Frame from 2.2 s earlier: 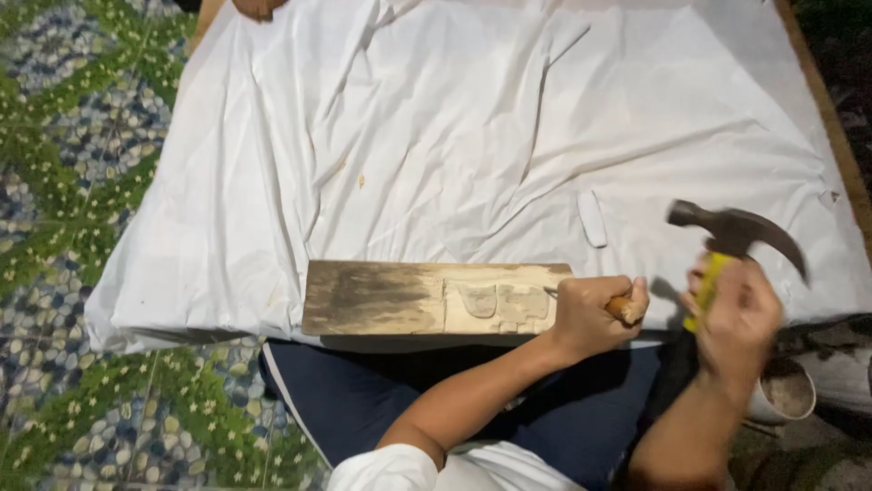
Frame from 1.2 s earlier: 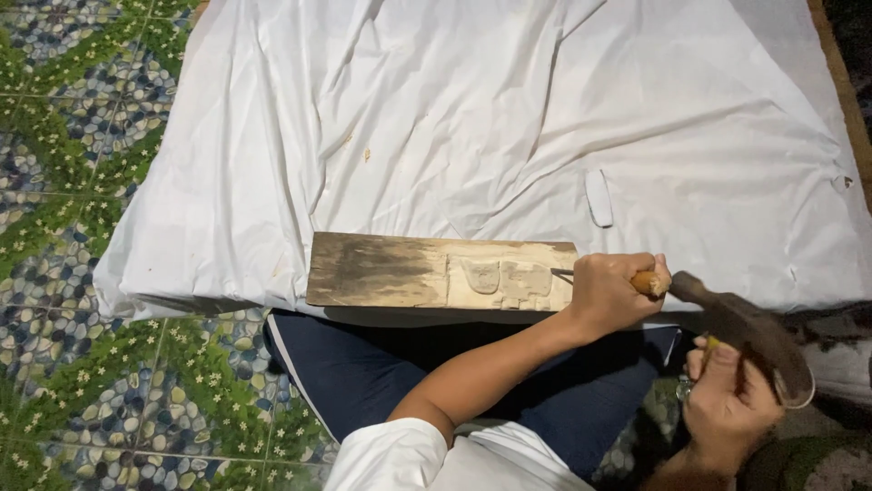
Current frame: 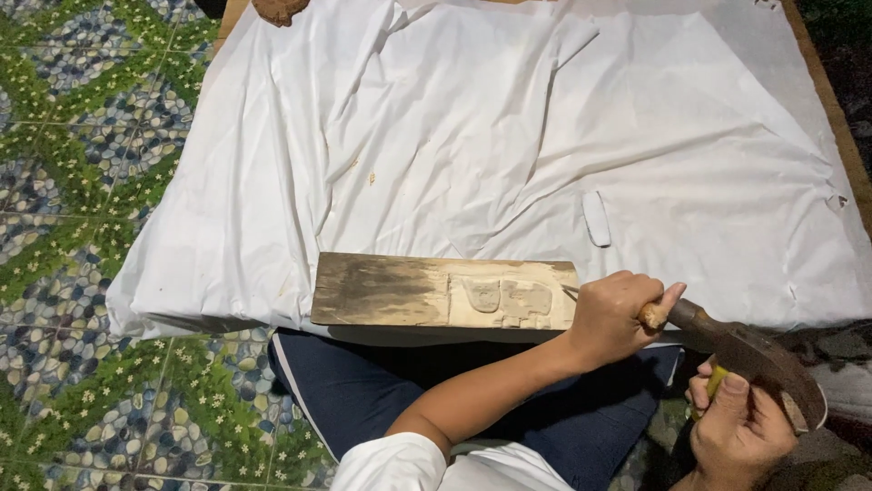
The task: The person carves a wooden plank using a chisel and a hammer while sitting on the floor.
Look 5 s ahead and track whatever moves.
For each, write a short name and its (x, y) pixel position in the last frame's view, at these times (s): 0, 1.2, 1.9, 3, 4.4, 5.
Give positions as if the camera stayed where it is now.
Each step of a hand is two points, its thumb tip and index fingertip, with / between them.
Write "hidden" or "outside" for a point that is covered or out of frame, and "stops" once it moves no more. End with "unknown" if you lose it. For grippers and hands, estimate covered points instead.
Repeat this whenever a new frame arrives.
claw hammer with yellow and black handle: (733, 360) (713, 375) (722, 374) (735, 356) (745, 350) (748, 346)
chisel with wooden handle: (616, 306) (616, 333) (612, 310) (614, 305) (615, 299) (614, 297)
left hand: (680, 292)/(645, 312) (663, 345)/(638, 345) (676, 299)/(639, 323) (676, 290)/(646, 312) (680, 281)/(655, 301) (679, 276)/(653, 297)
right hand: (735, 371)/(712, 375) (676, 349)/(692, 352) (733, 378)/(724, 407) (731, 355)/(720, 402) (732, 347)/(723, 392) (737, 342)/(720, 386)

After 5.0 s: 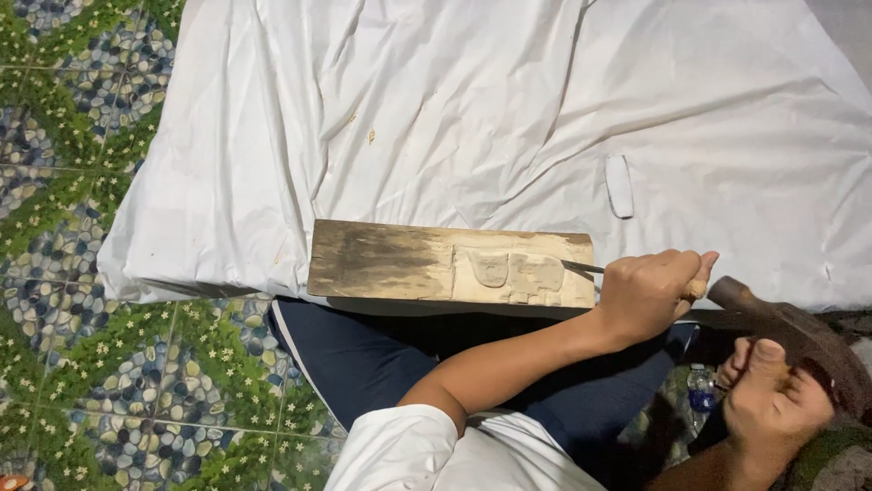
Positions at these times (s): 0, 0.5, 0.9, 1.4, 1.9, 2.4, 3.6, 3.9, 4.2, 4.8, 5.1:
claw hammer with yellow and black handle: (781, 338) (780, 334) (792, 336) (781, 334) (781, 327) (796, 317) (786, 307) (784, 306) (785, 308) (789, 309) (791, 301)
left hand: (713, 260)/(679, 281) (712, 262)/(672, 292) (716, 276)/(674, 300) (709, 260)/(672, 287) (706, 251)/(670, 276) (706, 252)/(667, 280) (705, 252)/(677, 270) (707, 250)/(676, 268) (707, 248)/(672, 273) stops
right hand: (769, 334)/(743, 378) (765, 328)/(764, 381) (770, 325)/(745, 376) (762, 328)/(729, 363) (751, 323)/(717, 353) (768, 311)/(737, 355) (752, 303)/(725, 337) (753, 304)/(726, 327) (756, 308)/(740, 316) (756, 310)/(747, 317) (757, 299)/(745, 312)

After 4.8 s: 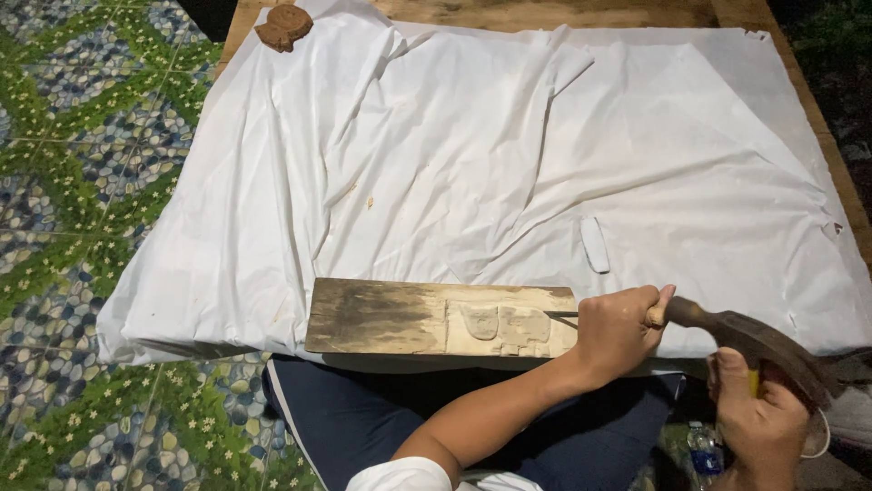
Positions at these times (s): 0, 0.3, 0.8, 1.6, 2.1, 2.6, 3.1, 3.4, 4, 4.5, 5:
claw hammer with yellow and black handle: (755, 352) (756, 345) (748, 343) (764, 338) (763, 344) (745, 341) (764, 344) (750, 338) (755, 336) (745, 340) (732, 337)
chisel with wooden handle: (606, 315) (606, 313) (604, 315) (601, 313) (600, 312) (597, 313) (593, 308) stops
left hand: (671, 295)/(644, 317) (669, 291)/(643, 318) (665, 297)/(651, 310) (663, 286)/(639, 316) (661, 287)/(633, 321) (656, 317)/(644, 314) (655, 284)/(632, 318) (649, 279)/(630, 306) stops
right hand: (726, 354)/(720, 361) (726, 344)/(718, 357) (721, 340)/(712, 348) (745, 333)/(725, 382) (737, 345)/(760, 412) (719, 337)/(705, 357) (734, 336)/(721, 378) (724, 331)/(710, 355) (727, 332)/(713, 352) (719, 335)/(719, 333) (704, 337)/(703, 350)

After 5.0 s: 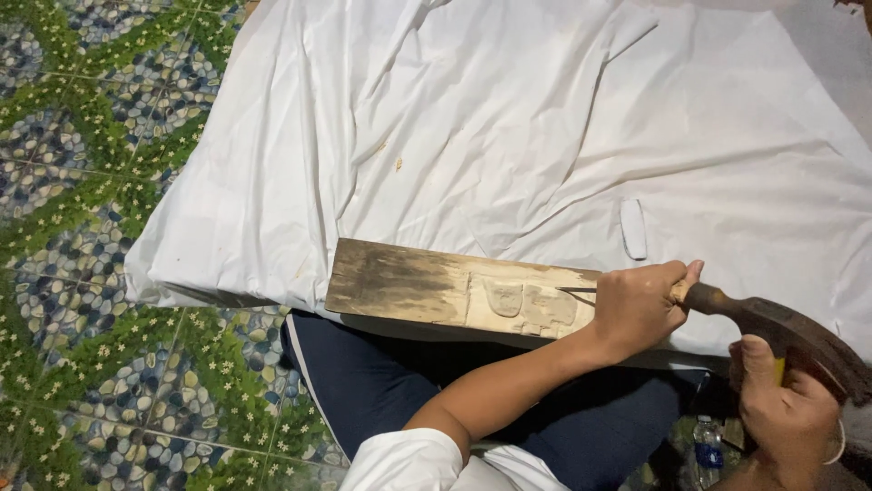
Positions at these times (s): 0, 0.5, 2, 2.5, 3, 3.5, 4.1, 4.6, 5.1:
claw hammer with yellow and black handle: (782, 338) (790, 334) (780, 332) (809, 327) (791, 332) (776, 327) (779, 329) (777, 324) (796, 321)
left hand: (698, 271)/(671, 293) (698, 268)/(670, 295) (693, 269)/(670, 288) (694, 261)/(666, 292) (687, 259)/(661, 292) stops
right hand: (750, 335)/(745, 348) (762, 328)/(736, 350) (752, 326)/(745, 324) (783, 321)/(756, 357) (764, 324)/(747, 346) (747, 325)/(739, 335) (749, 327)/(742, 340) (748, 321)/(737, 334) (771, 318)/(752, 345)

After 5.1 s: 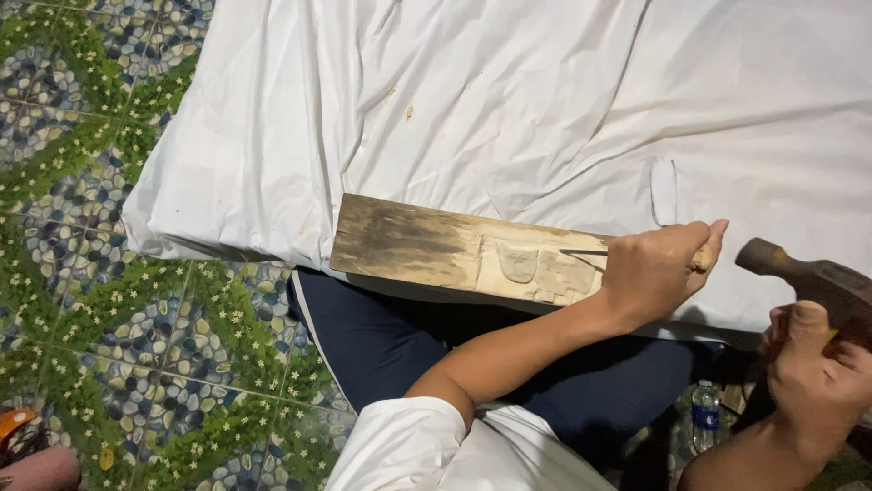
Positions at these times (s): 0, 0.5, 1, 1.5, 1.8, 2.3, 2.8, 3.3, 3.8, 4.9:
claw hammer with yellow and black handle: (832, 303) (814, 301) (826, 302) (802, 306) (799, 304) (797, 301) (802, 301) (799, 297) (797, 288) (814, 287)
left hand: (722, 228)/(686, 262) (715, 227)/(684, 257) (713, 224)/(677, 262) (710, 229)/(678, 261) (705, 231)/(673, 260) (705, 230)/(677, 258) (708, 225)/(674, 257) (704, 222)/(676, 248) stops
right hand: (805, 298)/(778, 325) (784, 295)/(765, 313) (800, 298)/(775, 316) (765, 301)/(768, 316) (766, 302)/(759, 312) (767, 296)/(748, 316) (773, 298)/(761, 311) (768, 295)/(760, 306) (767, 286)/(750, 305) (794, 284)/(760, 310)

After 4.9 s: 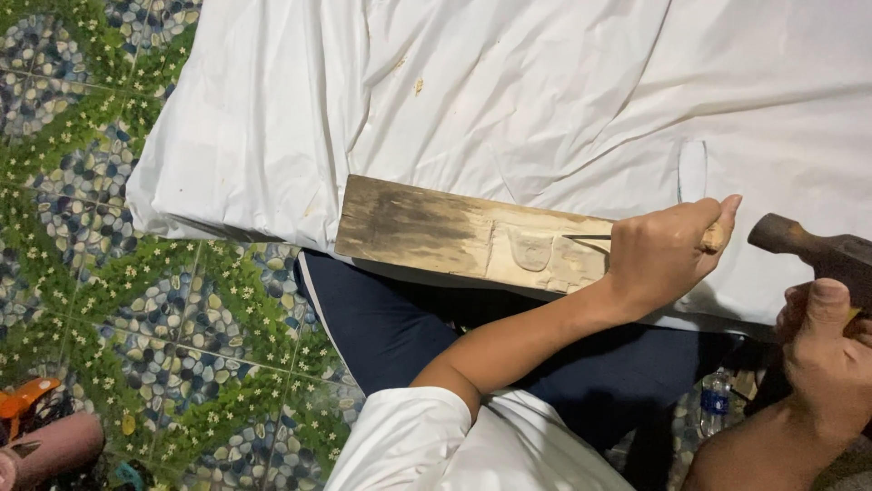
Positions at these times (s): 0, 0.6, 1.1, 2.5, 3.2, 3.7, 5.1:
claw hammer with yellow and black handle: (853, 281) (847, 282) (830, 280) (825, 275) (822, 269) (837, 270) (837, 282)
right hand: (830, 278)/(789, 303) (817, 280)/(808, 282) (798, 279)/(775, 299) (798, 271)/(774, 293) (793, 266)/(779, 273) (819, 272)/(776, 295) (823, 283)/(788, 302)

